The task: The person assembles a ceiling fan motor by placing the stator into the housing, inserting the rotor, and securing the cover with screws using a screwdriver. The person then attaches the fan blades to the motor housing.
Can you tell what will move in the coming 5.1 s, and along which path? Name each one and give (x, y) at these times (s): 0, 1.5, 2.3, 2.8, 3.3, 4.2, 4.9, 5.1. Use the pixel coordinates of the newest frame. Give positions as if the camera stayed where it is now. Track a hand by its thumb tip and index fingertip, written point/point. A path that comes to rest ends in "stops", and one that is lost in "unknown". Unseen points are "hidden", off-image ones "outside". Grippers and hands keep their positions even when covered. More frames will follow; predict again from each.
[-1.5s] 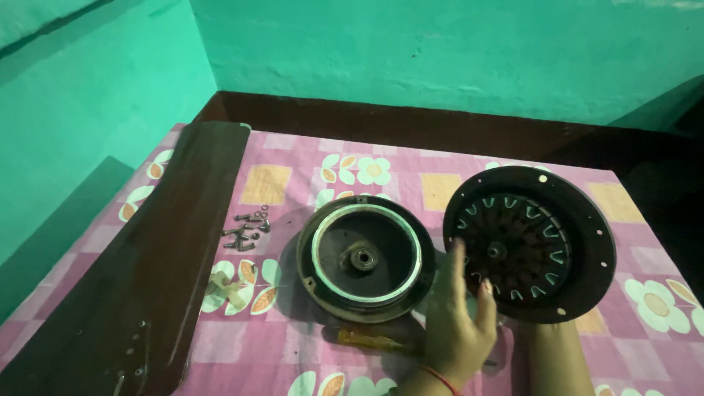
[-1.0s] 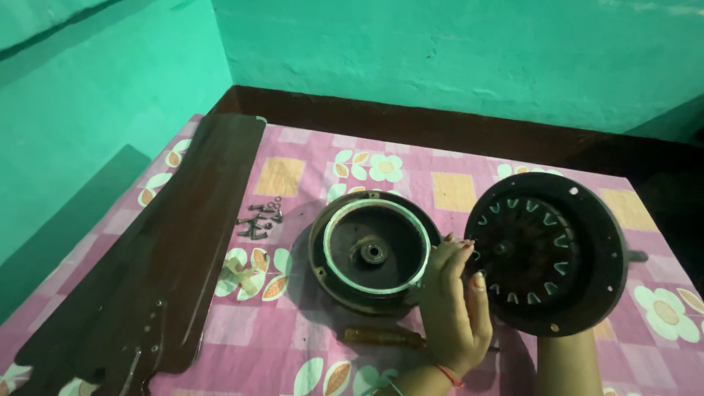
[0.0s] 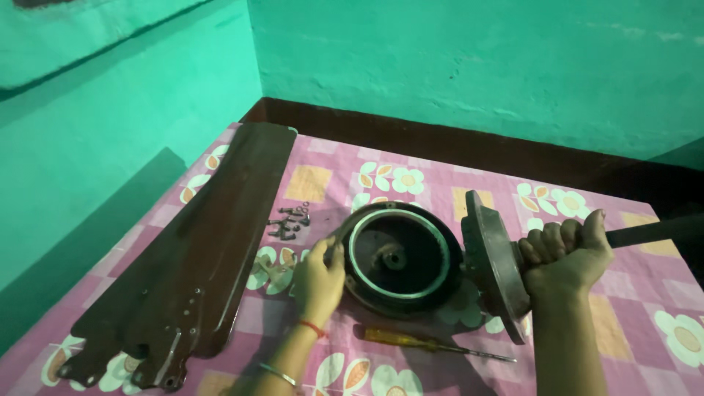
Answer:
fan motor cover with stator and downrod: (502, 262) (390, 237) (387, 247) (386, 248) (383, 248) (403, 258) stops
round motor housing with silver rotor ring: (397, 260) (380, 311) (380, 315) (380, 315) (380, 315) hidden hidden hidden
left hand: (340, 246)/(334, 237) (352, 280)/(324, 232) (389, 329)/(339, 229) (392, 331)/(354, 239) (393, 334)/(355, 237) (388, 334)/(341, 238) stops
right hand: (608, 211)/(577, 251) (423, 153)/(422, 190) (413, 175)/(413, 209) (413, 182)/(412, 216) (412, 186)/(409, 221) (411, 324)/(469, 259) stops

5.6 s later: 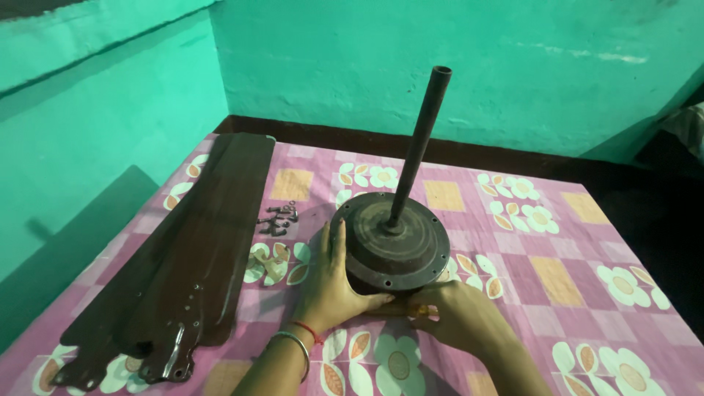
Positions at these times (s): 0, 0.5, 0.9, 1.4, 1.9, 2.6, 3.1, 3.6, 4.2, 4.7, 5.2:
fan motor cover with stator and downrod: (392, 234) (393, 231) (390, 230) (383, 230) (372, 214) (414, 233) (413, 235) (413, 236) (376, 228) (371, 228) (416, 237)
yellow-handled screwdriver: (409, 310) (459, 253) (442, 211) (418, 218) (407, 219) (395, 216) (387, 225) (389, 217) (433, 192) (438, 208) (402, 198)
left hand: (389, 299)/(336, 218) (389, 299)/(335, 216) (389, 298)/(333, 215) (388, 297)/(334, 215) (407, 246)/(407, 176) (399, 248)/(404, 172) (398, 246)/(387, 187) (399, 225)/(384, 182) (447, 179)/(438, 213) (462, 195)/(452, 219) (422, 184)/(419, 205)
right hand: (415, 324)/(408, 306) (459, 275)/(447, 258) (433, 233)/(437, 209) (411, 242)/(416, 216) (409, 254)/(411, 227) (390, 298)/(462, 239) (389, 300)/(458, 240) (389, 299)/(455, 241) (393, 298)/(455, 238) (387, 296)/(445, 237) (389, 299)/(446, 239)

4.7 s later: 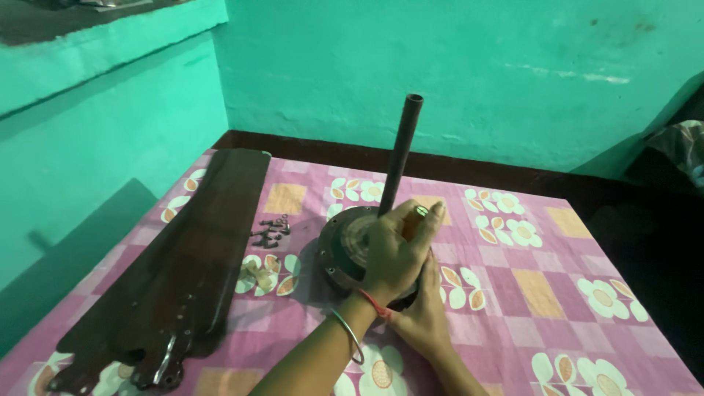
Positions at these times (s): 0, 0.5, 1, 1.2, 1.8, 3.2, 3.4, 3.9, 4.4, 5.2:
fan motor cover with stator and downrod: (357, 242) (400, 250) (378, 248) (375, 246) (373, 244) (378, 241) stops
yellow-handled screwdriver: (414, 223) (374, 218) (300, 286) (282, 292) (309, 288) stops
left hand: (438, 211)/(431, 234) (401, 201)/(399, 221) (280, 209)/(287, 207) (279, 245)/(267, 237) (294, 253)/(293, 250) (289, 216)/(292, 220) (285, 217)/(289, 219) (293, 236)/(300, 231) (311, 222)/(312, 212) (381, 302)/(383, 263)

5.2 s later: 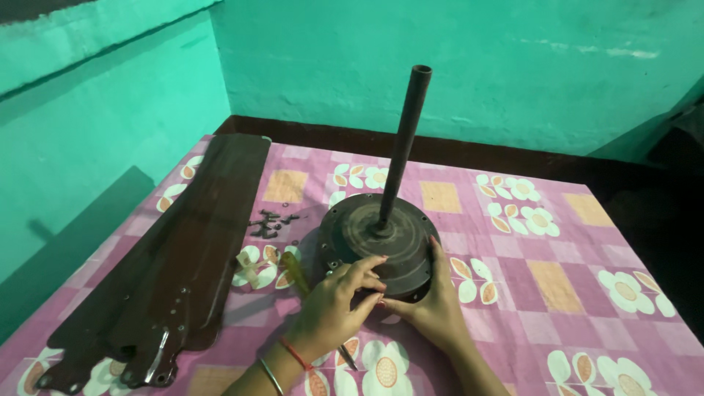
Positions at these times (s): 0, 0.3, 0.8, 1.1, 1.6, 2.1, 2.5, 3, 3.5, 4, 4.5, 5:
left hand: (381, 298)/(382, 257) (382, 298)/(378, 252) (385, 294)/(379, 253) (332, 242)/(323, 226) (246, 227)/(243, 220) (246, 230)/(245, 226) (250, 230)/(251, 224) (251, 233)/(249, 230) (256, 226)/(254, 219) (300, 219)/(296, 216) (385, 275)/(382, 265) (385, 283)/(384, 270)

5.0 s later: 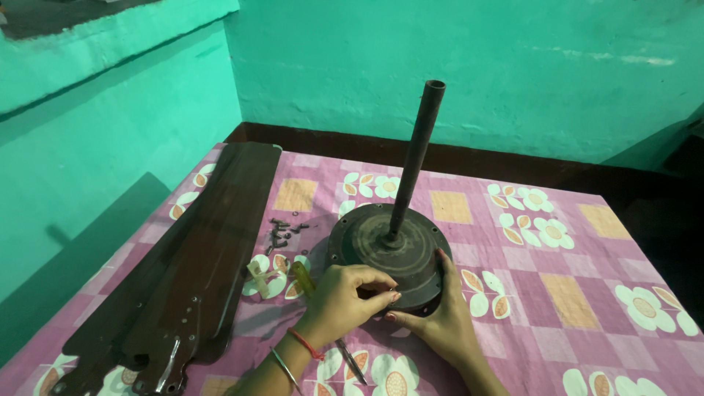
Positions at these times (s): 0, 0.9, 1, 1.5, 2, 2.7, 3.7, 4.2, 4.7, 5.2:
fan motor cover with stator and downrod: (392, 245) (392, 246) (392, 246) (387, 247) (391, 245) (428, 244) (432, 245) (434, 247) (433, 244) (438, 247)
yellow-handled screwdriver: (305, 282) (305, 282) (305, 282) (314, 322) (295, 226) (413, 202) (407, 206) (411, 201) (394, 203) (410, 201)
left hand: (395, 297)/(394, 283) (356, 267)/(346, 269) (340, 274)/(322, 281) (320, 292)/(304, 255) (326, 215)/(283, 164) (427, 231)/(416, 156) (424, 231)/(419, 154) (435, 229)/(429, 158) (424, 217)/(415, 144) (433, 229)/(431, 160)
right hand: (389, 317)/(442, 250) (389, 319)/(442, 250) (389, 318)/(442, 249) (403, 309)/(410, 288) (395, 305)/(394, 291) stops

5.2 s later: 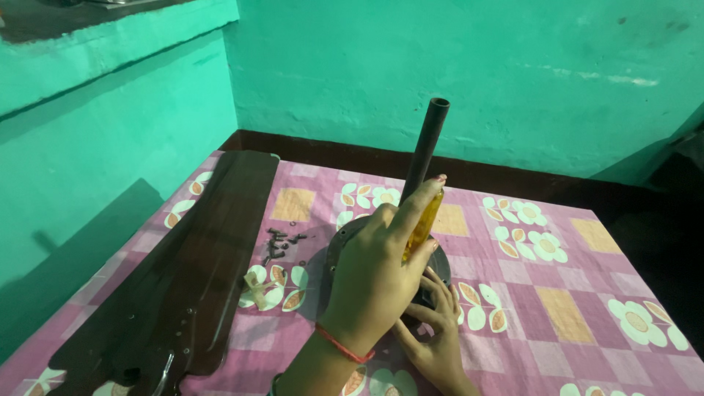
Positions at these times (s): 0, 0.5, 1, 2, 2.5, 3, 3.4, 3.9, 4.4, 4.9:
yellow-handled screwdriver: (422, 225) (422, 225) (415, 224) (415, 227) (410, 224) (410, 223) (410, 223) (407, 219) (411, 220) (413, 225)
left hand: (434, 246)/(434, 179) (435, 241)/(433, 175) (431, 238)/(427, 171) (431, 239)/(425, 180) (426, 239)/(426, 174) (423, 239)/(422, 180) (426, 237)/(421, 180) (422, 231)/(418, 169) (427, 232)/(420, 176) (433, 236)/(423, 177)
right hand: (391, 323)/(395, 305) (391, 323)/(395, 304) (391, 323)/(393, 306) (422, 289)/(443, 266) (403, 297)/(432, 273) (399, 299)/(438, 268) stops

